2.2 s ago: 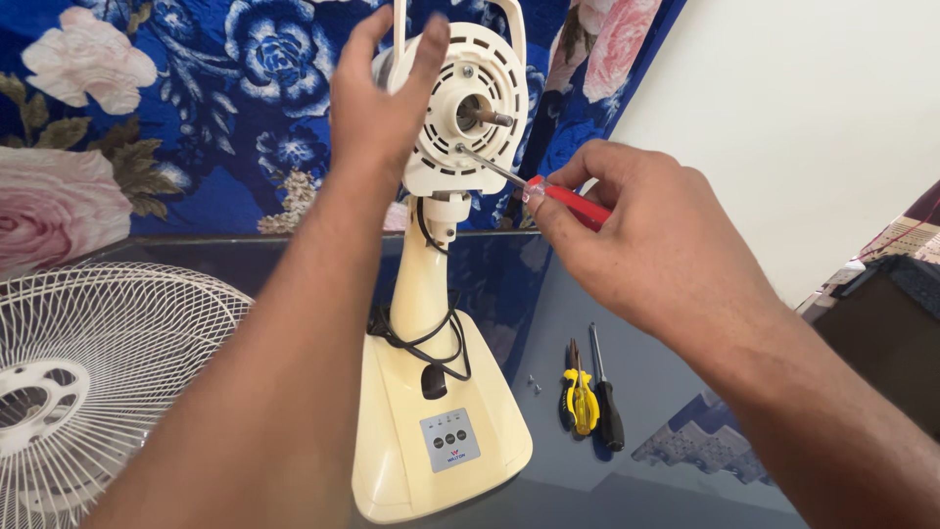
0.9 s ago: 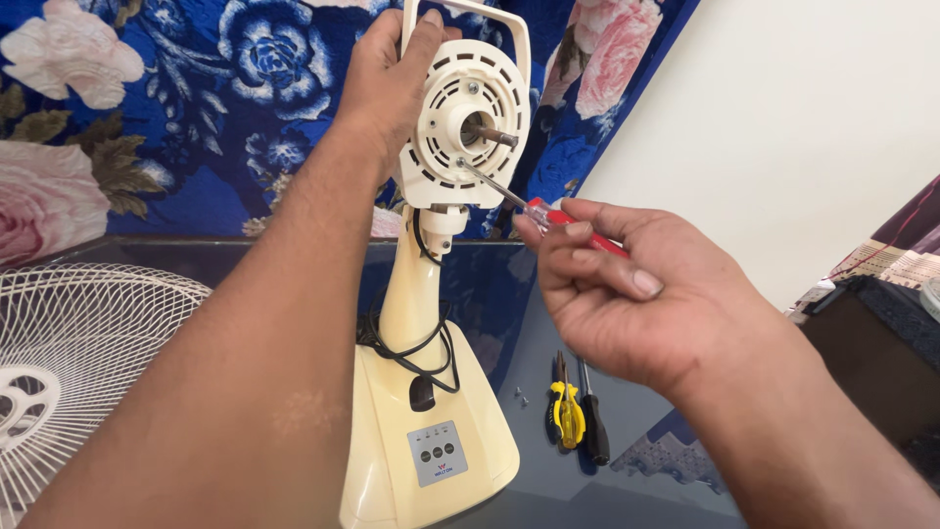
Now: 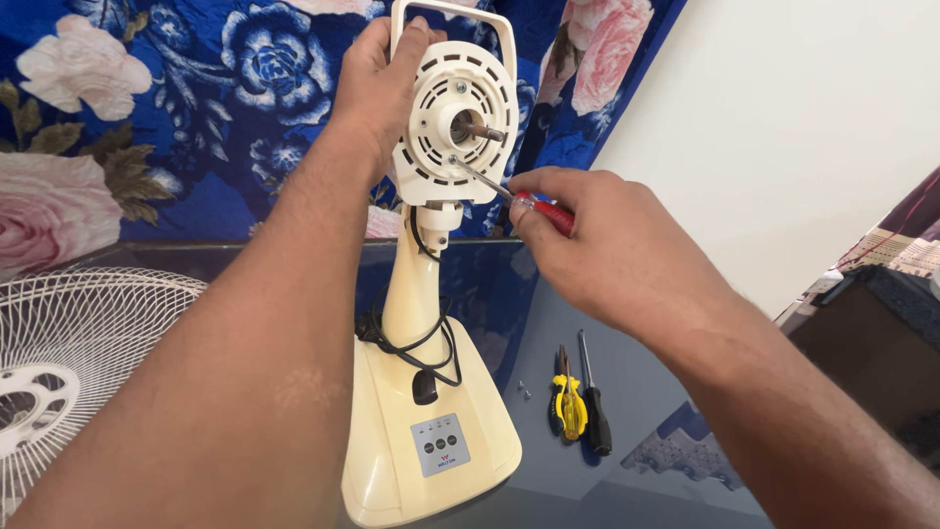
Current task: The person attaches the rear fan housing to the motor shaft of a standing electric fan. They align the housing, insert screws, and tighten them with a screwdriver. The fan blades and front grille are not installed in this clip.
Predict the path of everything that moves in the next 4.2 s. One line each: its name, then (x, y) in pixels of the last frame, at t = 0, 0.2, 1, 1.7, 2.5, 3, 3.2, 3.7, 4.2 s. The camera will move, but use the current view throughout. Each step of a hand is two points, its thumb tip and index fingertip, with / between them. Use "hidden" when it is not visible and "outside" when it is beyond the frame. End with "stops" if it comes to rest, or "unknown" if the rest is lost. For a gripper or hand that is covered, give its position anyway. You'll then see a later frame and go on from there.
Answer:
red-handled screwdriver: (532, 206) (527, 201) (539, 207) (574, 112) (546, 135) (547, 130) (545, 115) (549, 106) (557, 110)
left hand: (423, 24)/(437, 43) (424, 25)/(439, 41) (432, 31)/(443, 43) (458, 102)/(447, 101) (461, 84)/(458, 121) (460, 81)/(459, 122) (457, 83)/(457, 124) (432, 86)/(359, 56) outside/(432, 3)
right hand: (519, 214)/(526, 187) (514, 207)/(514, 195) (531, 213)/(522, 210) (593, 122)/(593, 114) (550, 150)/(559, 151) (547, 146)/(559, 141) (550, 140)/(559, 102) (555, 131)/(570, 91) (569, 132)/(585, 127)

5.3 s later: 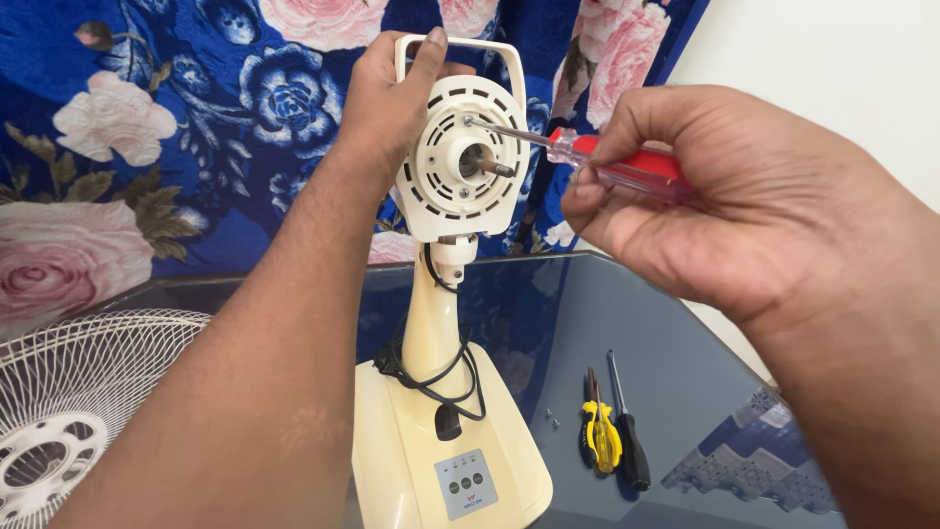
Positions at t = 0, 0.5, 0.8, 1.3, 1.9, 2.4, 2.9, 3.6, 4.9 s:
red-handled screwdriver: (570, 145) (563, 138) (558, 142) (568, 157) (566, 147) (547, 140) (535, 142) (524, 139) (533, 148)
left hand: (437, 39)/(439, 57) (433, 39)/(434, 55) (439, 37)/(439, 53) (442, 37)/(439, 53) (532, 155)/(533, 119) (523, 144)/(516, 121) (496, 174)/(492, 151) (499, 172)/(485, 162) (511, 146)/(512, 121)
right hand: (607, 149)/(620, 149) (571, 158)/(565, 129) (560, 140)/(559, 139) (604, 154)/(575, 132) (612, 95)/(572, 118) (603, 196)/(590, 118) (573, 189)/(578, 129) (533, 171)/(599, 122) (595, 213)/(591, 127)

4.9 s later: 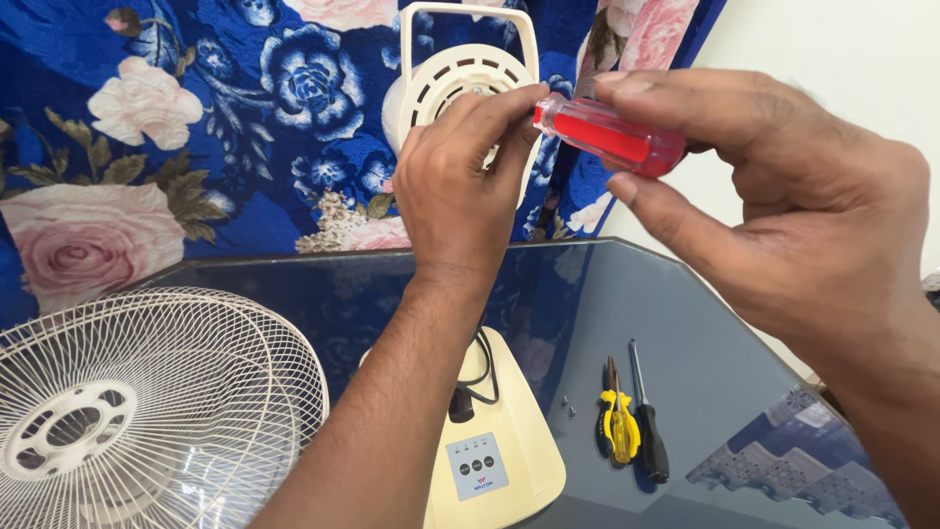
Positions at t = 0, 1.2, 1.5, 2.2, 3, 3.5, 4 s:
red-handled screwdriver: (564, 119) (556, 113) (559, 108) (558, 106) (553, 100) stops
left hand: (539, 119)/(542, 91) (534, 118)/(533, 77) (534, 116)/(536, 75) (535, 116)/(539, 69) stops
right hand: (629, 189)/(630, 93) (592, 94)/(671, 143) (579, 136)/(671, 30) (601, 162)/(620, 73) (595, 104)/(666, 156) (574, 161)/(643, 3) (614, 164)/(609, 85)

